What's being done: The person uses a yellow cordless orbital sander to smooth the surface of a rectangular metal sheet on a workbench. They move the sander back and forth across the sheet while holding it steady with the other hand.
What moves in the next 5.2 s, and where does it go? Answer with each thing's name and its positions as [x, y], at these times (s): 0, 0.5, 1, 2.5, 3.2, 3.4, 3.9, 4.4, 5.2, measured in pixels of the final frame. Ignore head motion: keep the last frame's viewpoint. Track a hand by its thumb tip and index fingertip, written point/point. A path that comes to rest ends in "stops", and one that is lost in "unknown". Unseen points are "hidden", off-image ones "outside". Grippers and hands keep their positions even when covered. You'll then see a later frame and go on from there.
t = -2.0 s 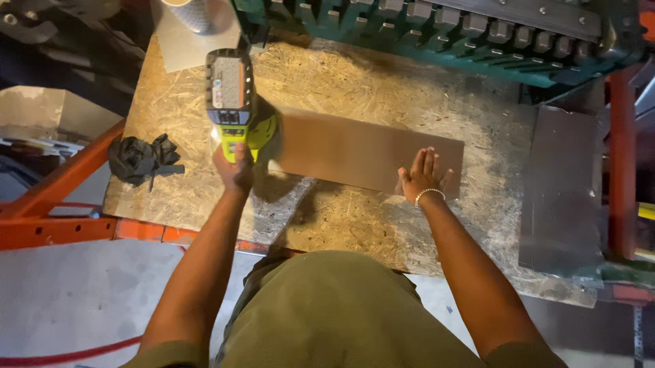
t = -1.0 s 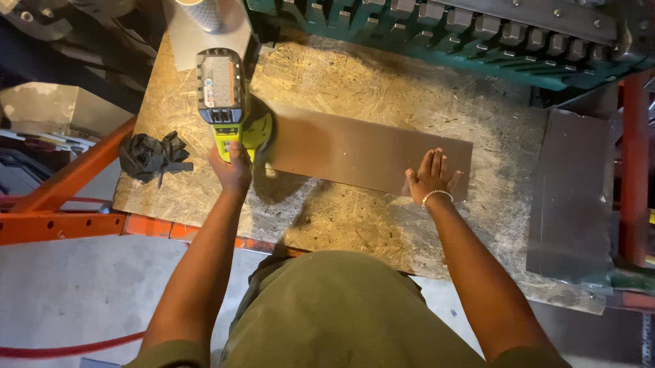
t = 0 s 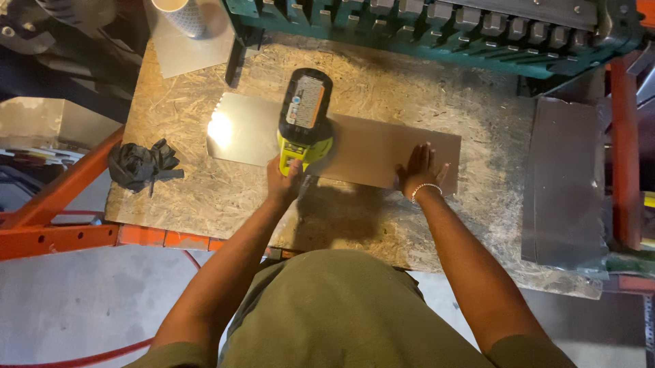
yellow cordless orbital sander: [305, 123] [338, 125] [363, 128] [270, 116] [225, 124] [231, 125] [246, 129] [283, 131] [345, 139]
left hand: [300, 159]/[298, 170] [330, 161]/[326, 167] [354, 165]/[348, 170] [266, 153]/[265, 164] [215, 158]/[219, 166] [223, 160]/[225, 170] [238, 164]/[242, 173] [274, 168]/[274, 179] [330, 175]/[325, 182]

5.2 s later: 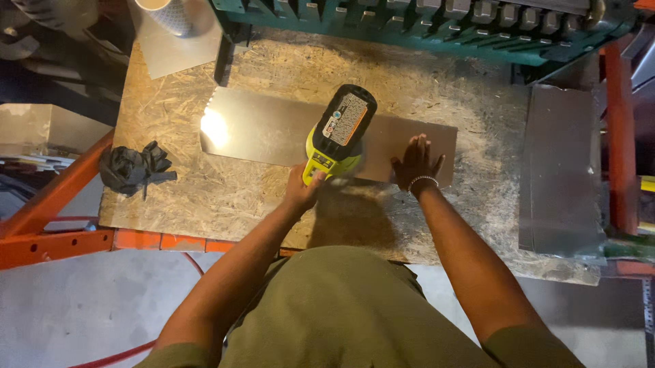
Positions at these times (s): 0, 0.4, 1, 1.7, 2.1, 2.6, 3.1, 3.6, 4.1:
yellow cordless orbital sander: [339, 136] [359, 136] [377, 135] [346, 114] [297, 111] [230, 110] [203, 110] [225, 109] [258, 110]
left hand: [325, 173]/[321, 180] [342, 174]/[340, 179] [361, 171]/[358, 172] [332, 149]/[328, 156] [286, 146]/[285, 157] [222, 143]/[228, 150] [201, 145]/[207, 154] [220, 144]/[224, 152] [255, 144]/[258, 153]

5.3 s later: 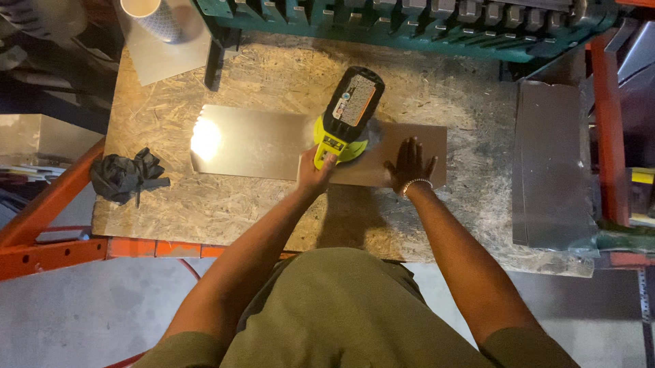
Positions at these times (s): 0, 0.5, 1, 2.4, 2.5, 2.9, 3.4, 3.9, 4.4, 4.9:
yellow cordless orbital sander: [348, 118] [367, 117] [386, 113] [260, 113] [247, 112] [206, 112] [199, 114] [232, 124] [268, 125] [293, 126]
left hand: [337, 155]/[334, 163] [359, 153]/[354, 161] [375, 147]/[368, 155] [251, 144]/[252, 154] [240, 145]/[241, 155] [202, 146]/[208, 154] [196, 148]/[203, 155] [227, 160]/[229, 170] [261, 164]/[263, 175] [284, 162]/[284, 175]

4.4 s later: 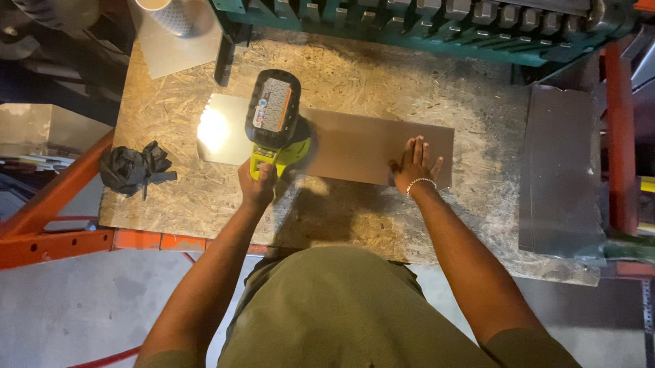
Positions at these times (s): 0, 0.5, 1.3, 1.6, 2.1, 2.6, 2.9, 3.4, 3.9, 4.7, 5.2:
yellow cordless orbital sander: [277, 124] [302, 125] [355, 132] [369, 124] [362, 118] [315, 112] [267, 107] [211, 106] [211, 117] [285, 123] [298, 130]
left hand: [269, 162]/[270, 173] [292, 161]/[291, 174] [342, 171]/[341, 173] [356, 162]/[350, 167] [352, 157]/[347, 160] [306, 147]/[305, 157] [264, 140]/[265, 149] [211, 139]/[214, 146] [209, 152]/[212, 157] [277, 160]/[276, 171] [287, 166]/[286, 178]

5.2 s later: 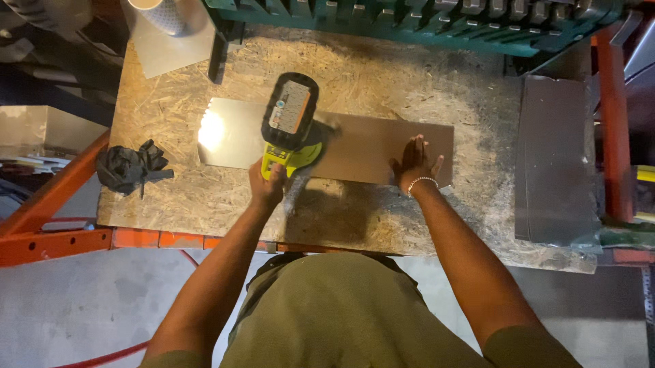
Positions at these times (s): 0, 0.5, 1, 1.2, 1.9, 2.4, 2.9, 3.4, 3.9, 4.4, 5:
yellow cordless orbital sander: [292, 126] [237, 122] [208, 125] [224, 127] [298, 124] [336, 123] [358, 129] [352, 126] [326, 118] [351, 114] [337, 125]
left hand: [282, 162]/[282, 174] [234, 158]/[236, 169] [208, 161]/[212, 171] [218, 160]/[221, 170] [289, 161]/[289, 173] [325, 160]/[320, 170] [344, 168]/[340, 171] [344, 165]/[341, 165] [333, 157]/[327, 162] [346, 168]/[354, 160] [253, 136]/[231, 117]
right hand: [393, 159]/[411, 141] [393, 158]/[411, 137] [392, 156]/[410, 136] [391, 156]/[409, 136] [389, 154]/[408, 137] [388, 156]/[407, 137] [388, 157]/[407, 137] [393, 158]/[407, 135] [401, 157]/[410, 133] [340, 147]/[337, 143] [340, 164]/[342, 149]

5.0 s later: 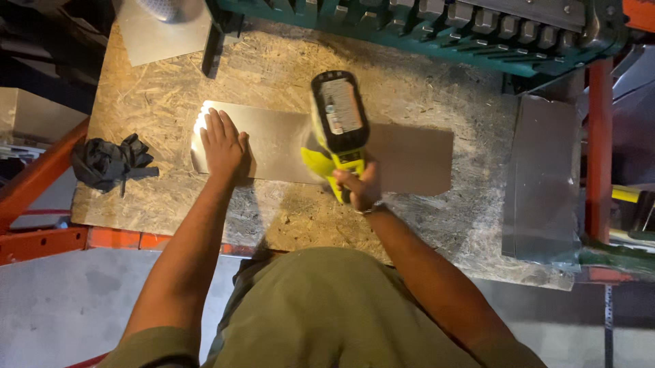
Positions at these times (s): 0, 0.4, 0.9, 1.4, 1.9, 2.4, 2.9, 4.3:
yellow cordless orbital sander: [337, 130] [331, 128] [384, 133] [443, 140] [474, 146] [453, 150] [432, 152] [376, 145]
right hand: [337, 171]/[340, 155] [325, 162]/[335, 170] [368, 171]/[378, 171] [430, 170]/[428, 180] [460, 170]/[456, 181] [441, 181]/[434, 195] [421, 185]/[418, 201] [375, 181]/[378, 191]

